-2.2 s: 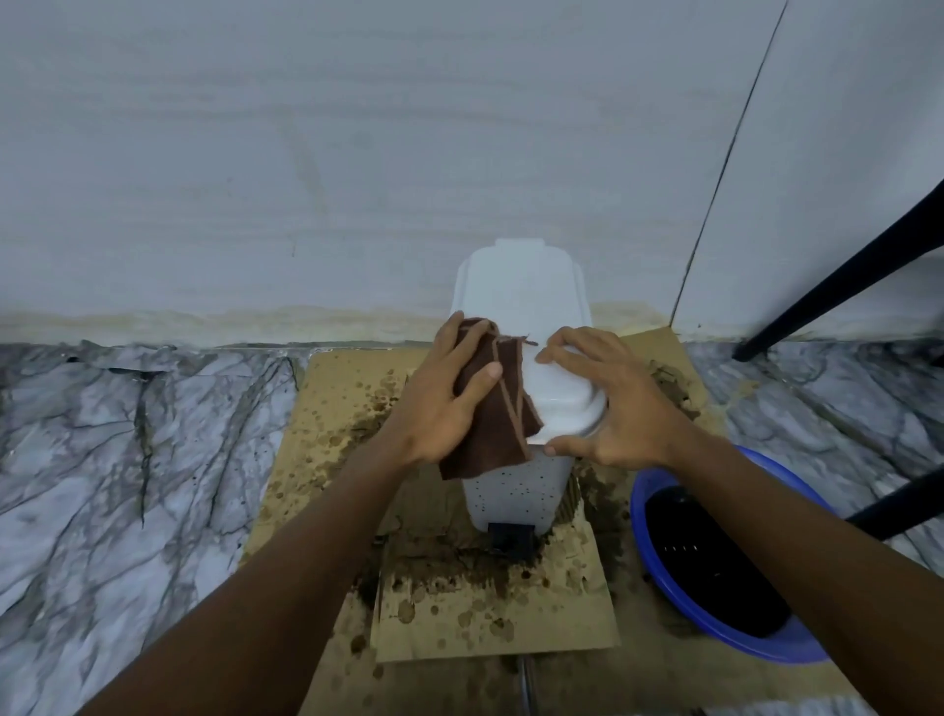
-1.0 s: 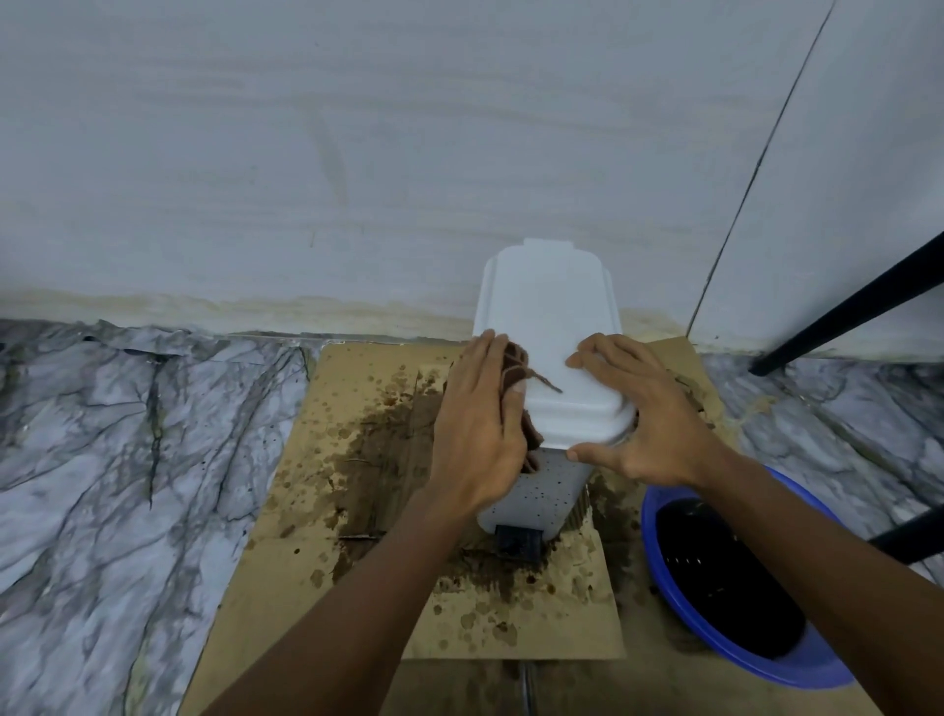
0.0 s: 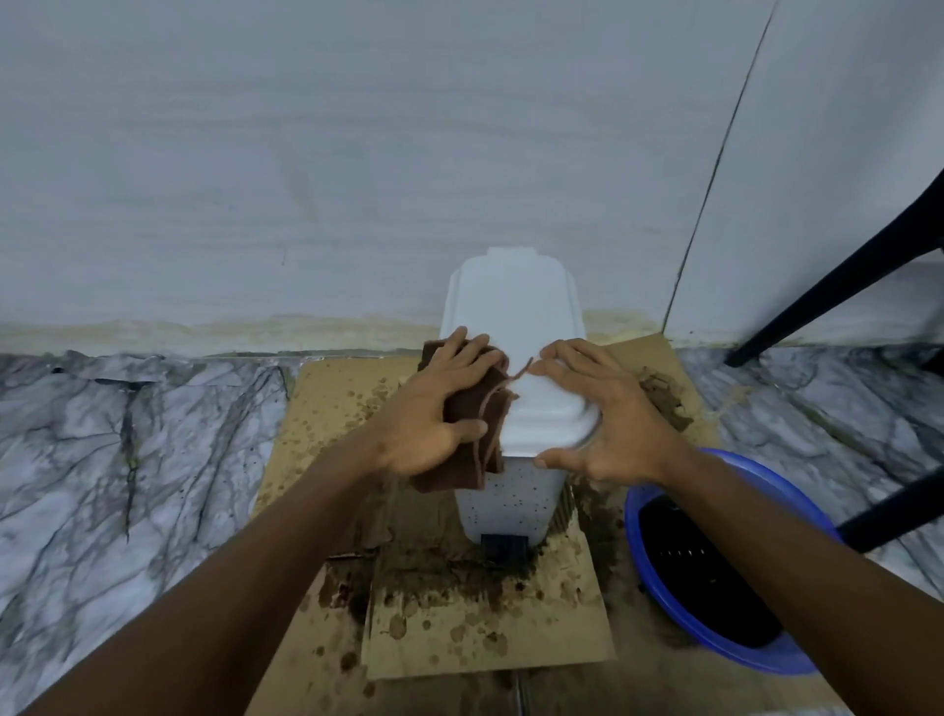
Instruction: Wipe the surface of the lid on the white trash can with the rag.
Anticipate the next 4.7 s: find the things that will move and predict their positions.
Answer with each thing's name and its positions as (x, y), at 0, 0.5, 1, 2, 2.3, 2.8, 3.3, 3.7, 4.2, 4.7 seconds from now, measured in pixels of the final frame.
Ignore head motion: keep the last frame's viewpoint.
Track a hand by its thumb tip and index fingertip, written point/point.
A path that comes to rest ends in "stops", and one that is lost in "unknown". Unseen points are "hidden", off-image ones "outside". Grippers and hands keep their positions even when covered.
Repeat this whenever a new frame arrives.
white pedal trash can: (516, 402) (517, 397) (513, 400) (488, 410) (483, 404) (481, 403) (480, 405) (462, 405) (473, 401) (488, 385)
brown rag: (465, 416) (478, 398) (482, 362) (463, 393) (445, 352) (435, 331) (431, 336) (400, 359) (405, 342) (455, 354)
left hand: (485, 421)/(496, 345) (499, 349)/(481, 307) (501, 312)/(471, 281) (463, 332)/(423, 300) (469, 304)/(443, 274) (462, 290)/(437, 268) (454, 291)/(421, 274) (409, 307)/(365, 290) (408, 290)/(361, 281) (461, 300)/(418, 276)
right hand: (535, 460)/(532, 360) (530, 451)/(532, 358) (532, 453)/(535, 354) (520, 463)/(513, 367) (503, 459)/(503, 370) (508, 454)/(500, 375) (538, 445)/(510, 370) (516, 453)/(507, 352) (522, 445)/(511, 362) (530, 416)/(538, 329)

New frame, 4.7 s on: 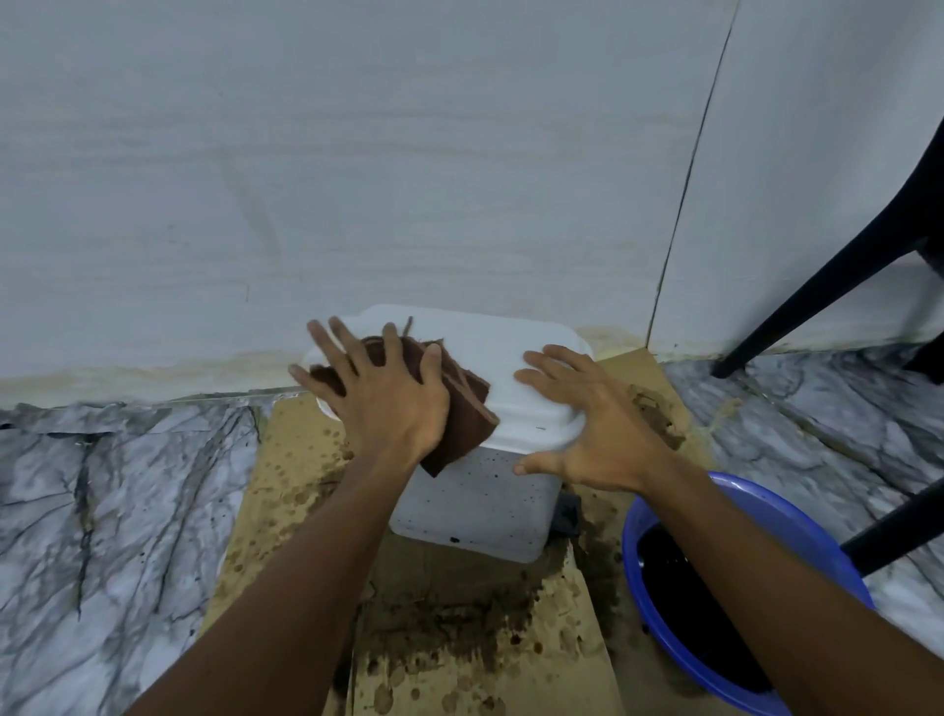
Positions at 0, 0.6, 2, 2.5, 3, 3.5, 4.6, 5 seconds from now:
brown rag: (428, 397) (460, 406) (495, 413) (469, 408) (435, 403) (454, 405) (427, 402) (386, 396)
left hand: (430, 340)/(384, 314) (496, 416)/(479, 359) (535, 429)/(502, 374) (508, 423)/(477, 371) (472, 417)/(445, 361) (492, 420)/(474, 367) (452, 408)/(434, 353) (414, 389)/(390, 349)
right hand: (512, 466)/(516, 366) (520, 463)/(527, 371) (543, 446)/(536, 378) (535, 459)/(548, 369) (529, 463)/(539, 378) (530, 461)/(538, 377) (525, 460)/(532, 382) (511, 461)/(521, 378)

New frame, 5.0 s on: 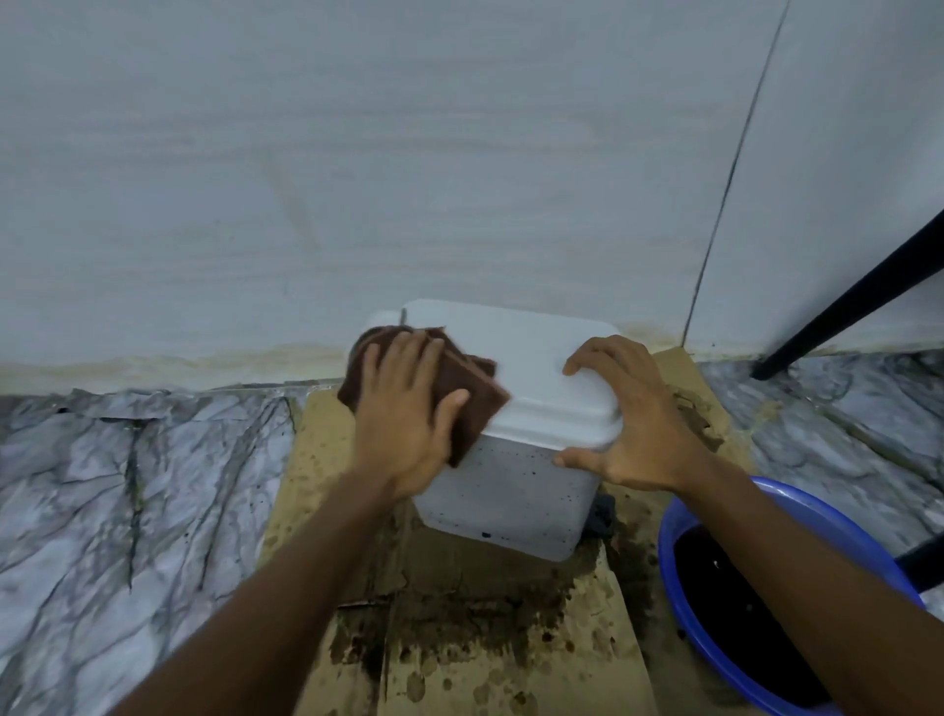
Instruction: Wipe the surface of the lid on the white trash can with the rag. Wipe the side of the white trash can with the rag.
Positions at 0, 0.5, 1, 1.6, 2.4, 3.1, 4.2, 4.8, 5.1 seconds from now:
white pedal trash can: (494, 431) (496, 430) (499, 430) (497, 426) (489, 436) (492, 435) (486, 392) stops
brown rag: (431, 388) (409, 377) (476, 395) (425, 337) (462, 383) (470, 387) (428, 345) (496, 375) (440, 366)
left hand: (460, 381)/(434, 342) (419, 366)/(407, 333) (500, 405)/(494, 355) (428, 313)/(418, 305) (500, 362)/(482, 323) (511, 369)/(496, 330) (456, 374)/(453, 328) (525, 392)/(515, 338) (478, 371)/(438, 321)
right hand: (555, 457)/(567, 374) (557, 457)/(569, 374) (560, 453)/(569, 372) (562, 455)/(569, 372) (561, 445)/(565, 363) (558, 444)/(564, 363) (535, 318)/(536, 274) stops

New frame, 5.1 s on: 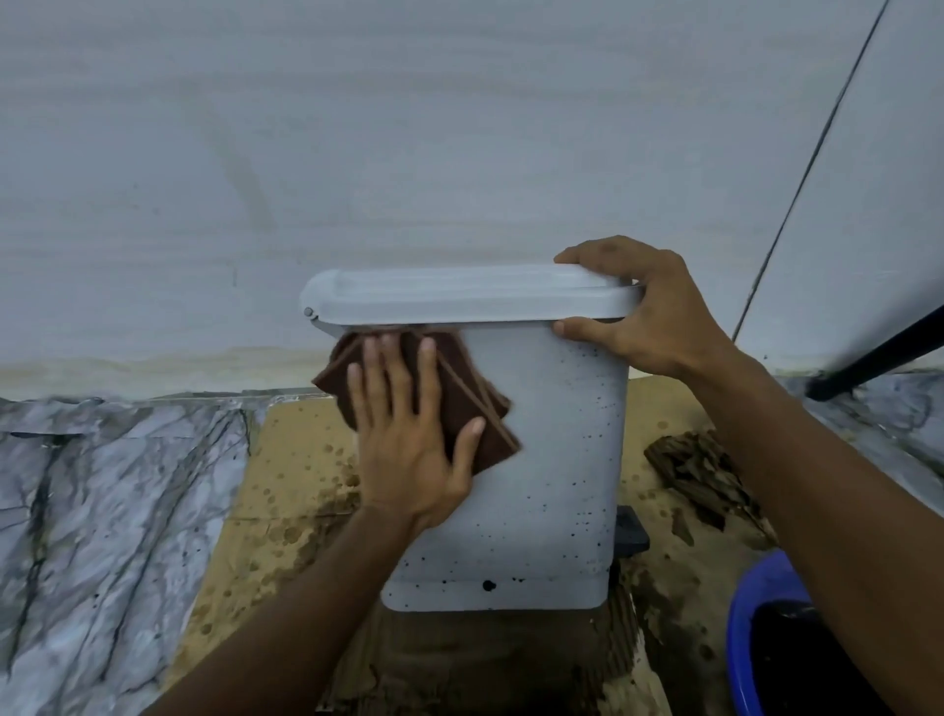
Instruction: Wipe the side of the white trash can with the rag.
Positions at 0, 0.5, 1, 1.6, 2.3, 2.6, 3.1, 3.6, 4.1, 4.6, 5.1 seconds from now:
brown rag: (420, 399) (397, 394) (430, 413) (533, 409) (528, 428) (576, 418) (579, 444) (575, 441) (561, 441) (551, 427) (495, 435)
left hand: (475, 406)/(419, 333) (412, 370)/(330, 324) (469, 433)/(415, 358) (583, 438)/(567, 360) (566, 458)/(564, 380) (629, 453)/(640, 374) (619, 478)/(632, 404) (618, 478)/(633, 405) (608, 472)/(612, 396) (602, 453)/(598, 376) (543, 464)/(537, 390)
right hand: (557, 325)/(562, 265) (560, 321)/(564, 263) (562, 325)/(566, 265) (585, 324)/(573, 262) (580, 327)/(572, 263) (571, 334)/(569, 278) (573, 331)/(574, 272) (578, 332)/(576, 264) (575, 336)/(577, 265) (586, 331)/(577, 266) (584, 335)/(578, 264)

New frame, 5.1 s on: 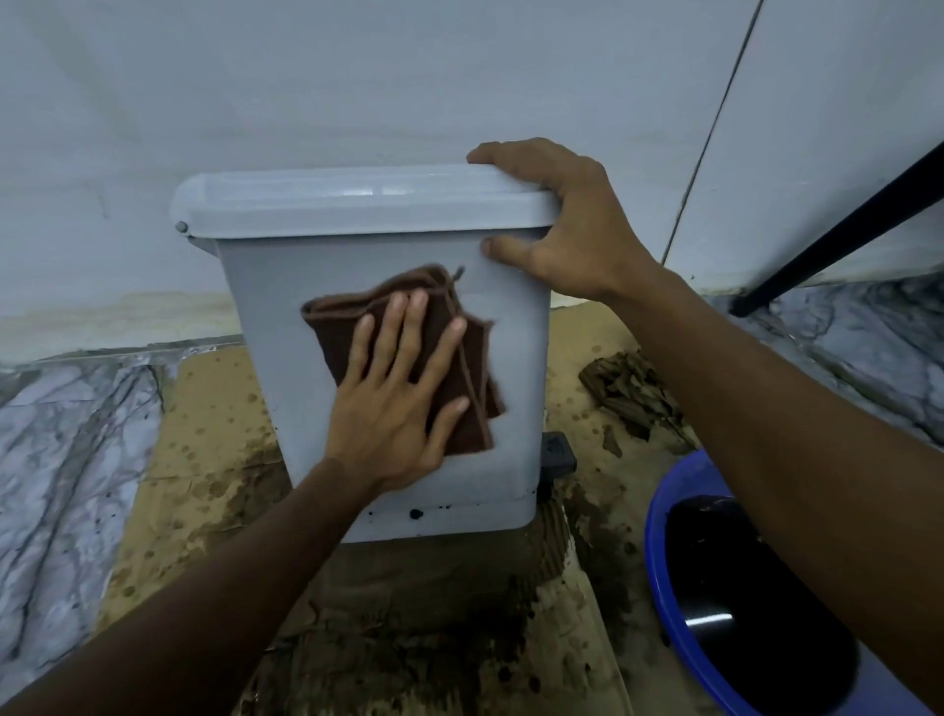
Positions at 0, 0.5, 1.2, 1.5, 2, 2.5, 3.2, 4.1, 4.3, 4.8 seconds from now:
brown rag: (409, 360) (451, 446) (481, 428) (490, 479) (403, 440) (426, 424) (411, 490) (336, 418) (352, 488) (351, 459)
left hand: (462, 386)/(450, 308) (479, 471)/(498, 409) (520, 451)/(538, 391) (496, 517)/(538, 469) (432, 463)/(443, 407) (456, 442)/(458, 380) (433, 507)/(456, 457) (340, 407)/(267, 367) (355, 478)/(286, 467) (350, 429)/(282, 435)

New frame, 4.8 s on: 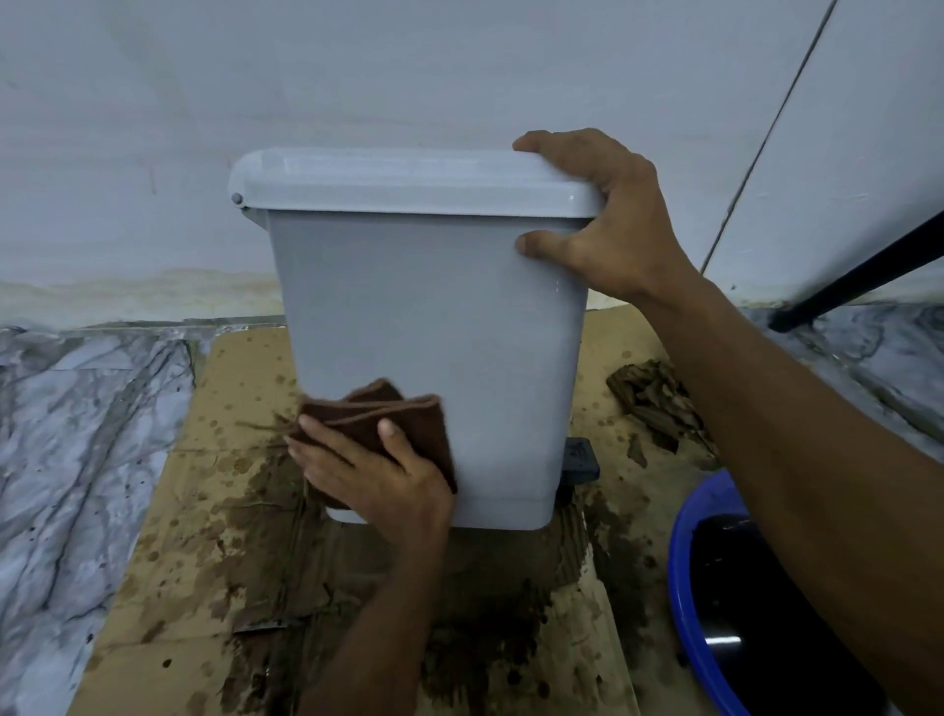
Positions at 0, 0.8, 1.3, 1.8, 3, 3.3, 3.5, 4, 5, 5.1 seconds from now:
white pedal trash can: (426, 334) (431, 333) (430, 331) (432, 329) (427, 363) (416, 391) (402, 427) (400, 440) (415, 448) (417, 443)
brown rag: (376, 447) (442, 459) (396, 466) (404, 376) (187, 268) (227, 229) (285, 268) (293, 317) (289, 338) (290, 325)
left hand: (378, 418)/(310, 418) (498, 465)/(456, 412) (437, 501)/(443, 449) (462, 374)/(416, 312) (98, 259)/(111, 224) (297, 177)/(332, 215) (389, 275)/(414, 246) (376, 257)/(349, 194) (329, 264)/(308, 230) (337, 253)/(320, 235)
right hand: (523, 240)/(523, 153) (532, 246)/(534, 157) (532, 243)/(535, 151) (531, 235)/(534, 146) (525, 296)/(536, 192) (536, 348)/(537, 245) (529, 409)/(509, 288) (459, 476)/(432, 323) (439, 494)/(407, 331) (449, 455)/(417, 324)

